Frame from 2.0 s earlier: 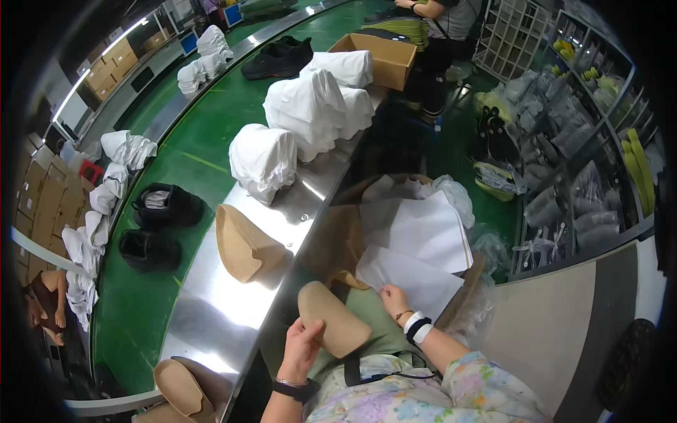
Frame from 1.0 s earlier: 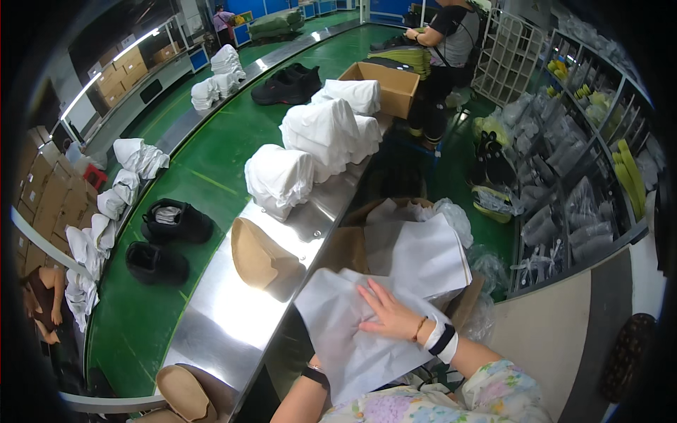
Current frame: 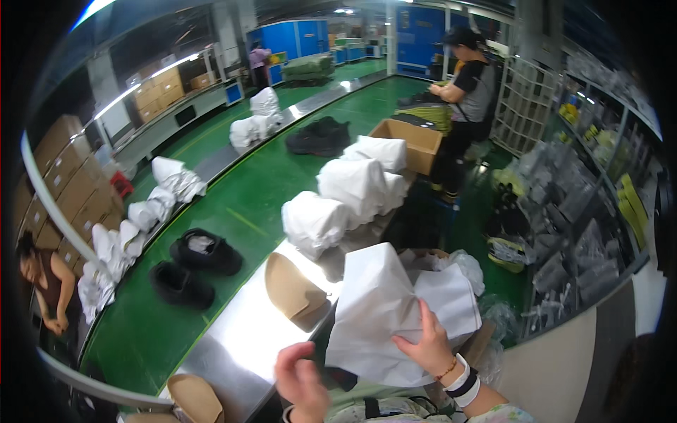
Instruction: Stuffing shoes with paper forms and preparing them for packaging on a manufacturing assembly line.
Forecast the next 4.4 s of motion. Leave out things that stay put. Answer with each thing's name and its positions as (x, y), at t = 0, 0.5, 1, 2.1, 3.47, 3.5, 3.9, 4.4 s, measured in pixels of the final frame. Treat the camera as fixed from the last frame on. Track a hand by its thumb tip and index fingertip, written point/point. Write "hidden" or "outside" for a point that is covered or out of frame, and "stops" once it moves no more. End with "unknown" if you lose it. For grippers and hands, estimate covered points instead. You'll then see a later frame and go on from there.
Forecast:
white tissue paper sheet: (376, 315) (349, 325) (268, 348) (178, 322) (163, 320) (162, 316) (174, 309) (171, 253)
left hand: (302, 363)/(301, 345) (349, 349)/(335, 334) (261, 367)/(243, 314) (169, 327)/(174, 313) (169, 324)/(167, 312) (169, 322)/(167, 310) (171, 302)/(178, 298) (141, 242)/(148, 245)
right hand: (397, 342)/(422, 300) (374, 321)/(364, 299) (271, 324)/(251, 317) (224, 320)/(202, 286) (191, 326)/(187, 281) (189, 342)/(181, 283) (195, 318)/(205, 294) (181, 261)/(175, 231)

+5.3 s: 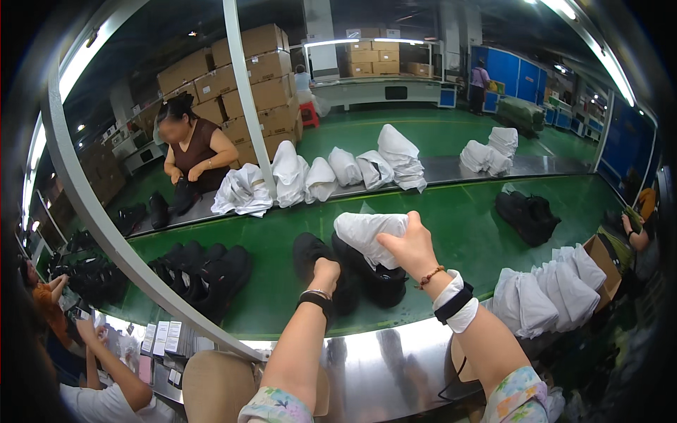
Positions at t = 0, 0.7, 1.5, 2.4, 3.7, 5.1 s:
white tissue paper sheet: (372, 237) (368, 267) (326, 269) (312, 280) (300, 290) (300, 290)
brown cardboard shoe form: (461, 357) (461, 357) (461, 357) (461, 357) (461, 357) (457, 336)
black sneaker: (319, 269) (303, 281) (309, 285) (308, 282) (302, 291) (302, 291)
left hand: (331, 262)/(333, 263) (322, 238)/(325, 232) (311, 263)/(314, 256) (302, 266)/(304, 257) (437, 217)/(419, 193) (459, 334)/(456, 343)
right hand: (382, 235)/(405, 226) (382, 257)/(384, 247) (324, 277)/(335, 261) (311, 284)/(309, 282) (565, 300)/(562, 297) (467, 340)/(472, 332)

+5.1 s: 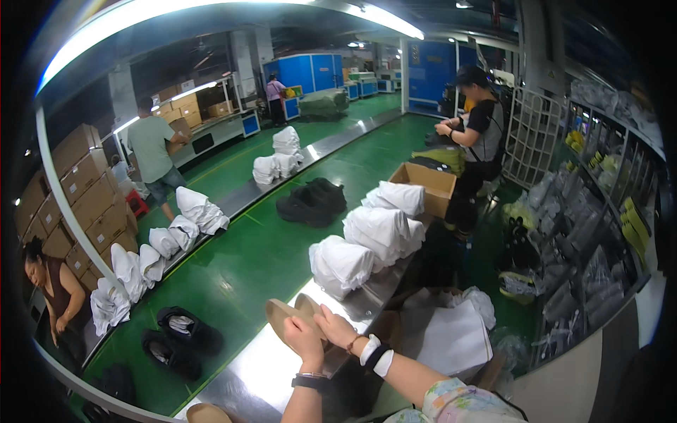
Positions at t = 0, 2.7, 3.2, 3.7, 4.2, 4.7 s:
brown cardboard shoe form: (288, 319) hidden hidden hidden hidden (391, 332)
white tissue paper sheet: (444, 338) (444, 338) (434, 331) (436, 330) (449, 319) (466, 320)
left hand: (295, 316)/(302, 325) (380, 364)/(381, 367) (388, 354)/(391, 358) (393, 357)/(396, 360) (398, 356)/(401, 358) (394, 350)/(399, 346)
right hand: (314, 317)/(320, 308) (442, 333)/(448, 330) (448, 330)/(449, 330) (452, 321)/(453, 324) (457, 303)/(458, 305) (424, 349)/(429, 336)

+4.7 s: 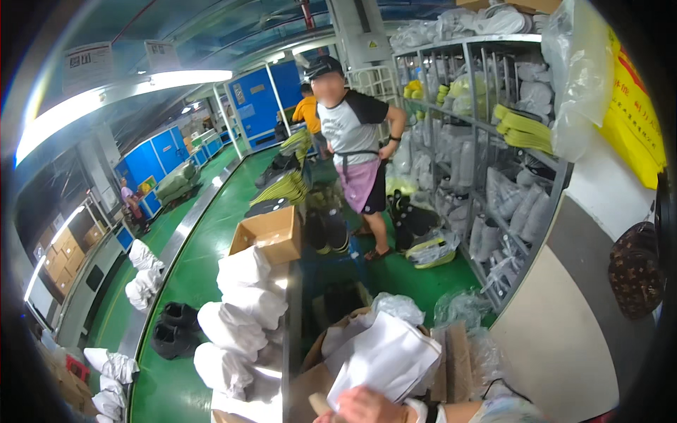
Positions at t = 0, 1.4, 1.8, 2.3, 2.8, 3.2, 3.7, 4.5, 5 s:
brown cardboard shoe form: (319, 404) (301, 418) (299, 407) (306, 409) hidden hidden hidden hidden hidden
white tissue paper sheet: (376, 370) (360, 417) (364, 416) outside outside outside (360, 420) (385, 413) (392, 409)
left hand: (334, 417)/(338, 411) outside outside outside outside outside outside/(319, 417) outside outside
right hand: (355, 412)/(349, 400) (373, 410)/(374, 405) outside (355, 408)/(346, 399) (339, 406)/(329, 368) (342, 404)/(335, 396) (360, 397)/(357, 382) (373, 394)/(371, 376) (383, 382)/(377, 370)

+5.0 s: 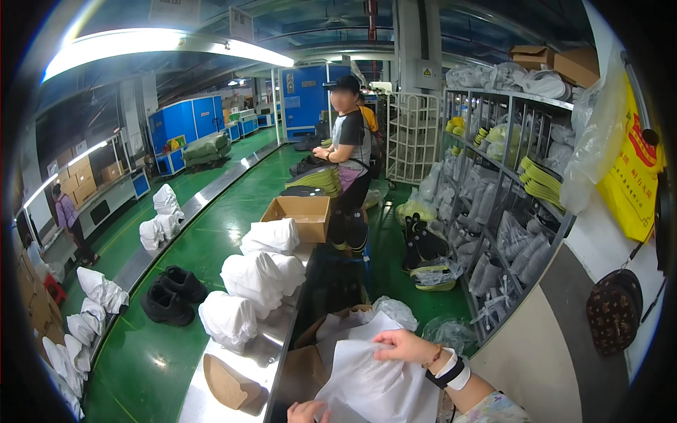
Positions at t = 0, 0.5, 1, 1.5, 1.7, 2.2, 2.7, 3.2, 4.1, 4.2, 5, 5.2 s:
white tissue paper sheet: (376, 386) (363, 399) (351, 415) (346, 403) (354, 395) (349, 390) (337, 386) (328, 370) (317, 378) (317, 375) (309, 395) (316, 392)
left hand: (329, 416)/(323, 402) (327, 393)/(330, 388) (301, 389)/(310, 389) (302, 396)/(305, 392) (320, 403)/(324, 396) (326, 404)/(326, 390) (326, 411)/(325, 390) (315, 400)/(309, 383) (331, 406)/(292, 383) (326, 406)/(288, 382) (330, 401)/(282, 381) (322, 398)/(281, 383)
right hand: (375, 355)/(370, 346) (354, 384)/(346, 378) (336, 377)/(334, 382) (338, 370)/(337, 376) (345, 349)/(343, 356) (330, 333)/(331, 339) (337, 325)/(330, 333) (342, 324)/(333, 335) (341, 355)/(336, 361) (342, 353)/(336, 359) (318, 367)/(317, 363) (325, 364)/(324, 365)

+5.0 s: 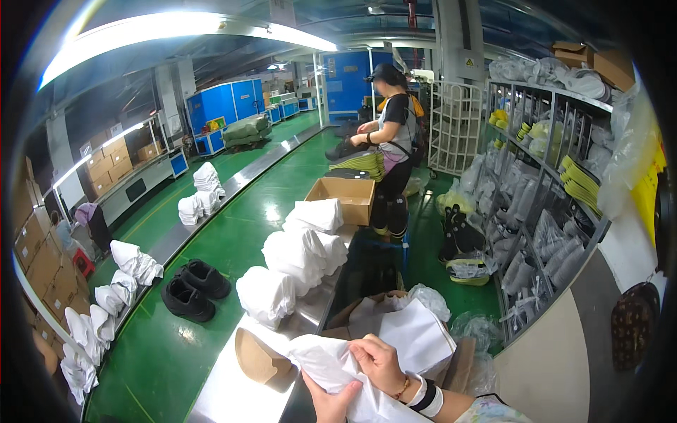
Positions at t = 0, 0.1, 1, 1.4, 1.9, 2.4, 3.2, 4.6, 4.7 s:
white tissue paper sheet: (341, 375) (347, 374) (361, 393) (362, 386) (343, 382) (351, 381) (330, 387) (284, 364) (287, 367)
left hand: (360, 383)/(315, 360) (352, 380)/(313, 362) (317, 380)/(334, 363) (318, 376)/(335, 362) (307, 384)/(329, 370) (318, 388)/(340, 371) (367, 359)/(387, 360) (254, 369)/(277, 344) (251, 370)/(279, 345)
right hand: (354, 348)/(353, 344) (360, 345)/(359, 347) (336, 327)/(329, 329) (348, 349)/(342, 347) (352, 346)/(350, 339) (364, 351)/(368, 341) (349, 357)/(336, 346) (351, 367)/(349, 345) (347, 369)/(346, 355)

